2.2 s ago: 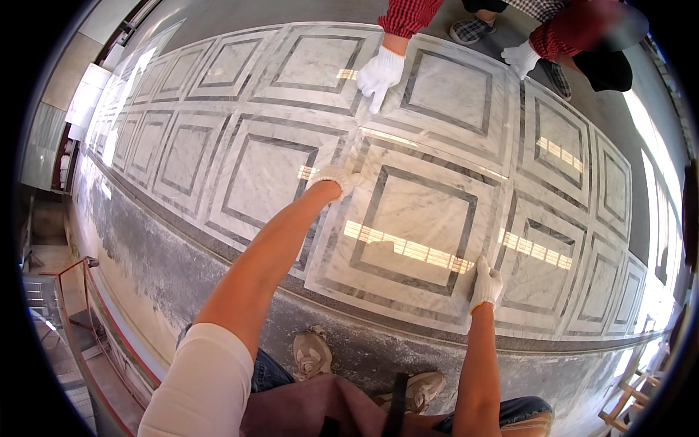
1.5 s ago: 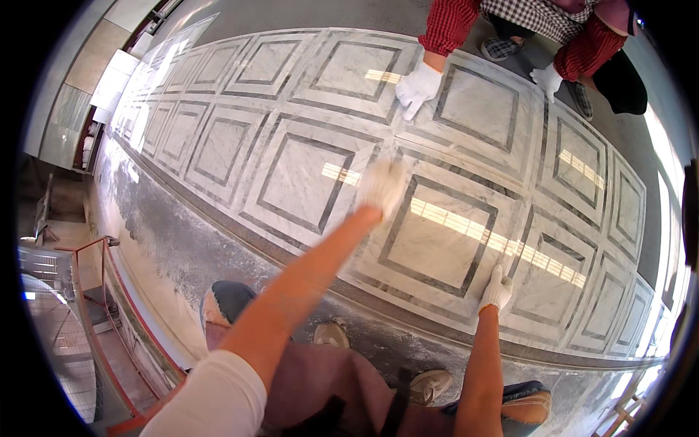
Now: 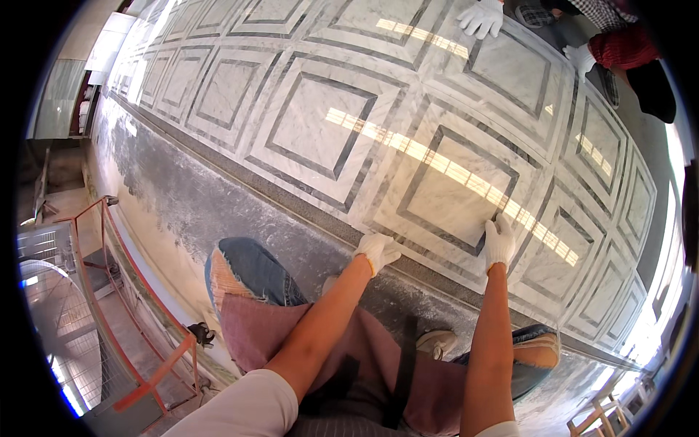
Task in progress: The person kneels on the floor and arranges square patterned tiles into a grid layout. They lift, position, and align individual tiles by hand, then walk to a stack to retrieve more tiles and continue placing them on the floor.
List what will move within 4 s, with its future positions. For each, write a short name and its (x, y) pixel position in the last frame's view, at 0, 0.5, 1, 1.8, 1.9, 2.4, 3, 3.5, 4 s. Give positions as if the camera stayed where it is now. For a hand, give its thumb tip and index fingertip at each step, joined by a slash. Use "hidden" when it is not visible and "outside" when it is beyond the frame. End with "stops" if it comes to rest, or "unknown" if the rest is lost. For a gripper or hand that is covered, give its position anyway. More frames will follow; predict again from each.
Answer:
left hand: (390, 237)/(390, 237) (381, 243)/(379, 243) (375, 234)/(378, 239) (371, 230)/(373, 232) (371, 230)/(373, 233) (370, 232)/(373, 233) (371, 234)/(375, 237) (382, 238)/(385, 241) (382, 237)/(384, 238)
right hand: (491, 223)/(498, 217) (437, 265)/(461, 245) (466, 283)/(464, 287) (477, 289)/(477, 287) (479, 289)/(479, 289) (473, 289)/(476, 284) (471, 286)/(473, 289) (473, 291)/(473, 286) (473, 285)/(474, 282)

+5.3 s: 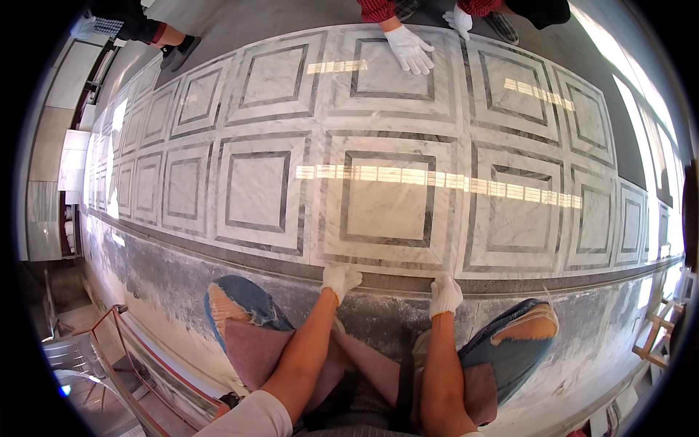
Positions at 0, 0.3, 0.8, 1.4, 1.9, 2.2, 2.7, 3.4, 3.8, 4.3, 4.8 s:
left hand: (347, 265)/(350, 265) (345, 266)/(350, 267) (346, 267)/(352, 268) (348, 268)/(346, 266) (354, 260)/(342, 254) (344, 254)/(337, 250) (329, 262)/(312, 251) (326, 262)/(311, 252) (328, 263)/(314, 250) (329, 265)/(315, 253) (331, 265)/(317, 255)
right hand: (446, 276)/(445, 273) (445, 278)/(446, 272) (445, 279)/(445, 272) (454, 269)/(467, 259) stops

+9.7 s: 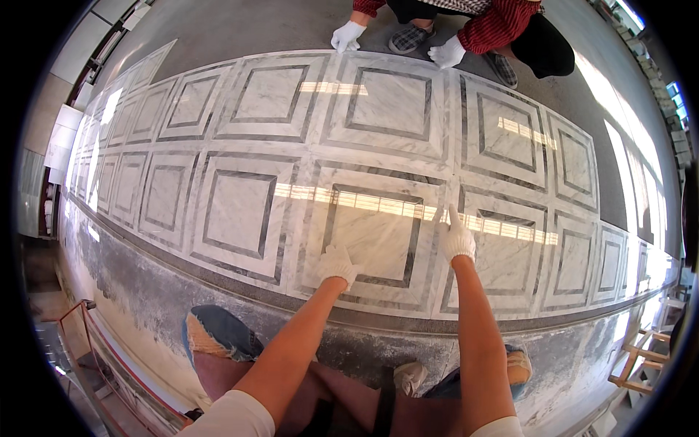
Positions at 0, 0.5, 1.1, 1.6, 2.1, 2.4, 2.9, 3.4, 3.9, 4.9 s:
left hand: (362, 269)/(340, 253) (361, 270)/(341, 253) (355, 267)/(339, 252) (358, 266)/(342, 252) (337, 308)/(340, 283) (333, 304)/(339, 281) (333, 302)/(339, 281) (344, 305)/(343, 280) (348, 306)/(351, 283) (348, 300)/(352, 283)
right hand: (444, 224)/(453, 208) (451, 192)/(455, 179) (406, 283)/(423, 266) (397, 318)/(405, 281) (400, 317)/(403, 286) (400, 314)/(404, 286) (400, 314)/(404, 287) (392, 306)/(402, 275) (391, 303)/(401, 274) (432, 304)/(446, 289)

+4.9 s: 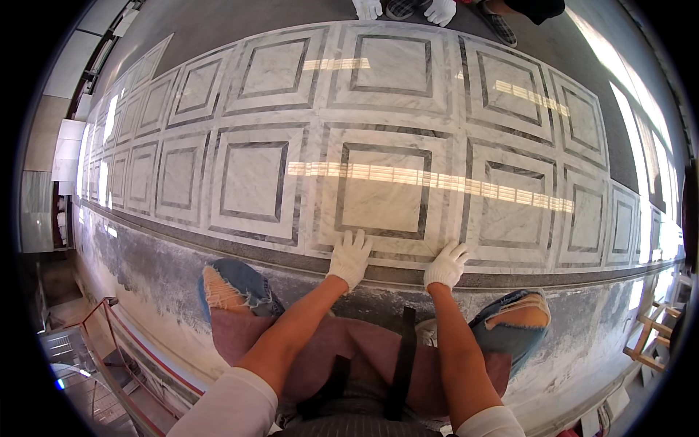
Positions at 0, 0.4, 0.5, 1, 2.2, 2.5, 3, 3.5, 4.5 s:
left hand: (364, 256)/(367, 239) (365, 258)/(367, 239) (364, 257)/(367, 239) (365, 261)/(368, 241) (328, 241)/(303, 231) (328, 240)/(304, 229) (336, 237)/(314, 222) (401, 268)/(405, 247) (391, 300)/(391, 283)

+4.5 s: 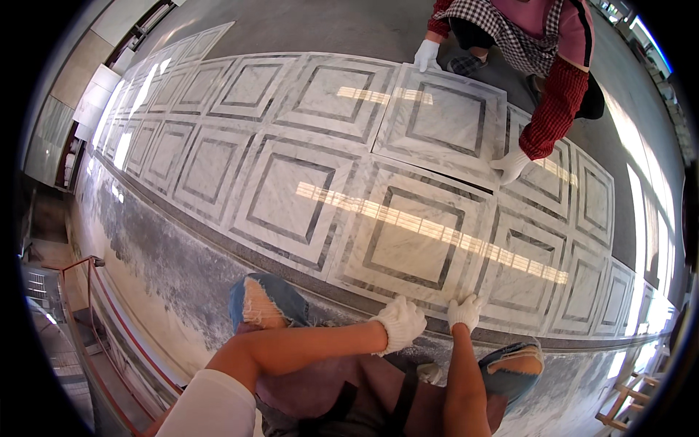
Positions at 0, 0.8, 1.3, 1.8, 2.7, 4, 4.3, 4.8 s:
left hand: (407, 340)/(411, 325) (404, 341)/(409, 325) (403, 341)/(409, 324) (402, 342)/(408, 325) (407, 336)/(411, 323) (404, 337)/(409, 325) (405, 337)/(408, 324) (365, 210)/(360, 207)
right hand: (454, 302)/(470, 300) (454, 303)/(471, 298) (453, 302)/(471, 298) (453, 302)/(471, 300) (454, 303)/(473, 299) (456, 302)/(471, 300) (455, 302)/(473, 298) (419, 276)/(440, 250)

